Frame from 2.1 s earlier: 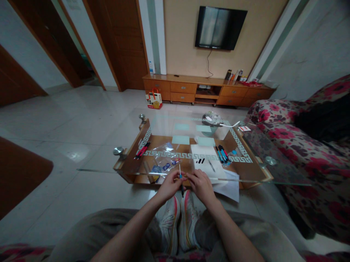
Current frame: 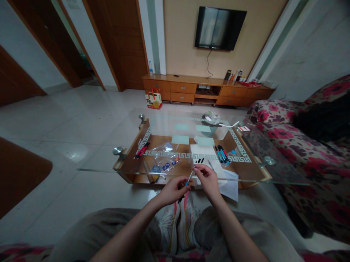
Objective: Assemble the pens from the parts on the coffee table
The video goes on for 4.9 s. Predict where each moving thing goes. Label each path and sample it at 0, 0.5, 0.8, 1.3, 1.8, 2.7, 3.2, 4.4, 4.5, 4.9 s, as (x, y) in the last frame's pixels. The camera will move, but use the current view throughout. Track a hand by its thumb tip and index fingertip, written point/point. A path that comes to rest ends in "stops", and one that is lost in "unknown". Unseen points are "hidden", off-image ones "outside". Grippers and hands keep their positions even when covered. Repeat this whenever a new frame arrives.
black pen grip sleeve: (202, 160) (202, 160) (202, 160) (202, 160) (202, 160) (202, 160) hidden (205, 166) (205, 166) (202, 167)
right hand: (195, 169)/(195, 166) (194, 170)/(194, 165) (194, 170)/(194, 165) (191, 173)/(192, 167) (191, 173)/(189, 176) (203, 166)/(201, 168) (201, 169)/(201, 158) (207, 164)/(209, 158) (207, 164)/(209, 159) (206, 164)/(207, 161)

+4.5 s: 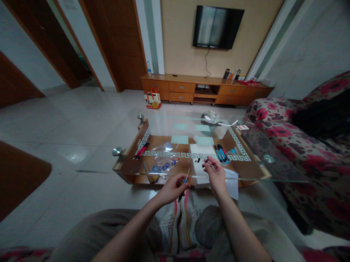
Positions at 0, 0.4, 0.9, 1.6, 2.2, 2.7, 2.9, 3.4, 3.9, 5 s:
blue and black pen body with refill: (185, 182) (185, 181) (185, 182) (185, 182) (184, 180) (183, 179) (183, 180) (184, 182) (182, 180) (184, 169)
black pen grip sleeve: (204, 165) (201, 167) (197, 168) (195, 170) (189, 176) (188, 177) (188, 178) (188, 180) (188, 178) (193, 171)
left hand: (190, 184)/(190, 179) (190, 184)/(191, 180) (189, 184)/(191, 181) (189, 184)/(191, 181) (188, 181)/(188, 179) (187, 180)/(188, 179) (186, 181)/(188, 179) (187, 183)/(190, 180) (185, 181)/(187, 178) (177, 169)/(176, 166)
right hand: (206, 164)/(208, 158) (206, 163)/(206, 161) (202, 164)/(203, 162) (200, 166)/(200, 164) (193, 173)/(194, 172) (191, 177)/(191, 175) (190, 178)/(190, 176) (190, 176)/(192, 185) (191, 178)/(191, 178) (198, 170)/(196, 179)

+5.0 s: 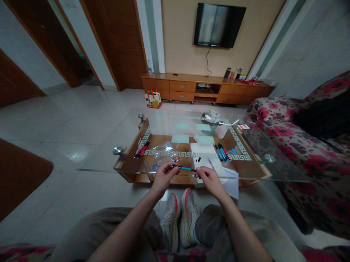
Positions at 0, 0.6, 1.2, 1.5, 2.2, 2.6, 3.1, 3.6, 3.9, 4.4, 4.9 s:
blue and black pen body with refill: (184, 168) (184, 168) (185, 168) (184, 168) (183, 168) (183, 168) (183, 171) (182, 171) (182, 171) (189, 177) (187, 179)
left hand: (178, 168)/(177, 165) (178, 168)/(177, 165) (178, 168)/(177, 165) (177, 167)/(176, 165) (177, 168)/(177, 164) (177, 168)/(176, 164) (178, 168)/(177, 170) (177, 168)/(177, 173) (176, 168)/(176, 172) (189, 181)/(190, 181) (190, 186)/(189, 187)

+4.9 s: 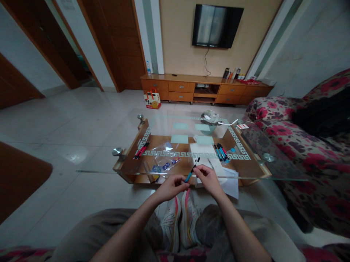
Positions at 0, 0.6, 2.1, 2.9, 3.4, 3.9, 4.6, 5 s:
blue and black pen body with refill: (187, 179) (184, 174) (185, 176) (185, 176) (186, 176) (186, 177) (184, 179) (182, 174)
black pen grip sleeve: (192, 170) (187, 164) (192, 169) (193, 169) (193, 170) (192, 171) (187, 177) hidden
short black pen sleeve: (199, 159) hidden (201, 163) (199, 164) (198, 166) (195, 169) (189, 175) (185, 172)
left hand: (189, 186)/(189, 187) (187, 180)/(187, 180) (186, 179)/(187, 182) (186, 180)/(187, 183) (186, 180)/(187, 182) (186, 180)/(187, 183) (187, 181)/(189, 172) (184, 176)/(187, 168)
right hand: (195, 169)/(195, 172) (197, 169)/(197, 158) (206, 162)/(206, 159) (203, 163)/(203, 161) (201, 165)/(201, 161) (197, 168)/(196, 163) (189, 178)/(189, 171) (190, 176)/(190, 172)

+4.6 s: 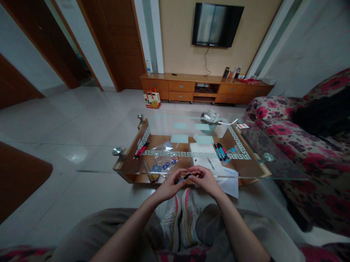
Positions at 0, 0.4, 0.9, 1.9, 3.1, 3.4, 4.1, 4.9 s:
blue and black pen body with refill: (184, 178) (182, 173) (180, 173) (179, 176) (178, 173) (177, 172) (180, 173) (180, 173)
short black pen sleeve: (189, 175) (185, 171) (183, 172) (182, 176) (181, 172) (181, 169) (184, 168) (185, 171)
small pen tip cone: (195, 160) (195, 160) (195, 160) (195, 160) (197, 164) (198, 165) (194, 167) (189, 170)
left hand: (187, 181)/(189, 172) (184, 175)/(187, 168) (184, 174)/(185, 172) (184, 178)/(185, 178) (183, 173)/(184, 171) (181, 173)/(183, 166) (183, 175)/(185, 168) (181, 175)/(186, 170)
right hand: (189, 178)/(189, 171) (190, 176)/(190, 172) (191, 173)/(191, 171) (193, 172)/(193, 160) (200, 166)/(197, 165) (199, 166)/(198, 165) (194, 168)/(195, 167) (192, 171)/(190, 169)

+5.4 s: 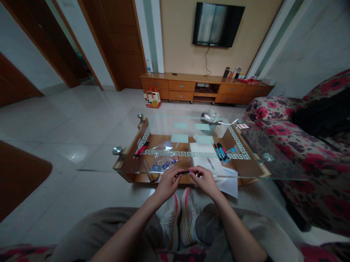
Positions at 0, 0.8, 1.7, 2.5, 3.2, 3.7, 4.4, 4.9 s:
blue and black pen body with refill: (180, 174) (180, 175) (180, 175) (180, 178) (180, 177) (189, 178) (191, 184) (191, 184)
left hand: (182, 175)/(187, 171) (182, 177)/(188, 173) (182, 177)/(187, 174) (182, 179)/(186, 178) (185, 178)/(187, 171) (187, 189)/(193, 175) (192, 202)/(189, 191) (192, 203)/(189, 190)
right hand: (191, 173)/(188, 170) (190, 173)/(189, 178) (191, 172)/(192, 177) (190, 173)/(192, 182) (188, 174)/(187, 173) (200, 164)/(202, 172) (195, 168)/(199, 175) (194, 167)/(198, 173)

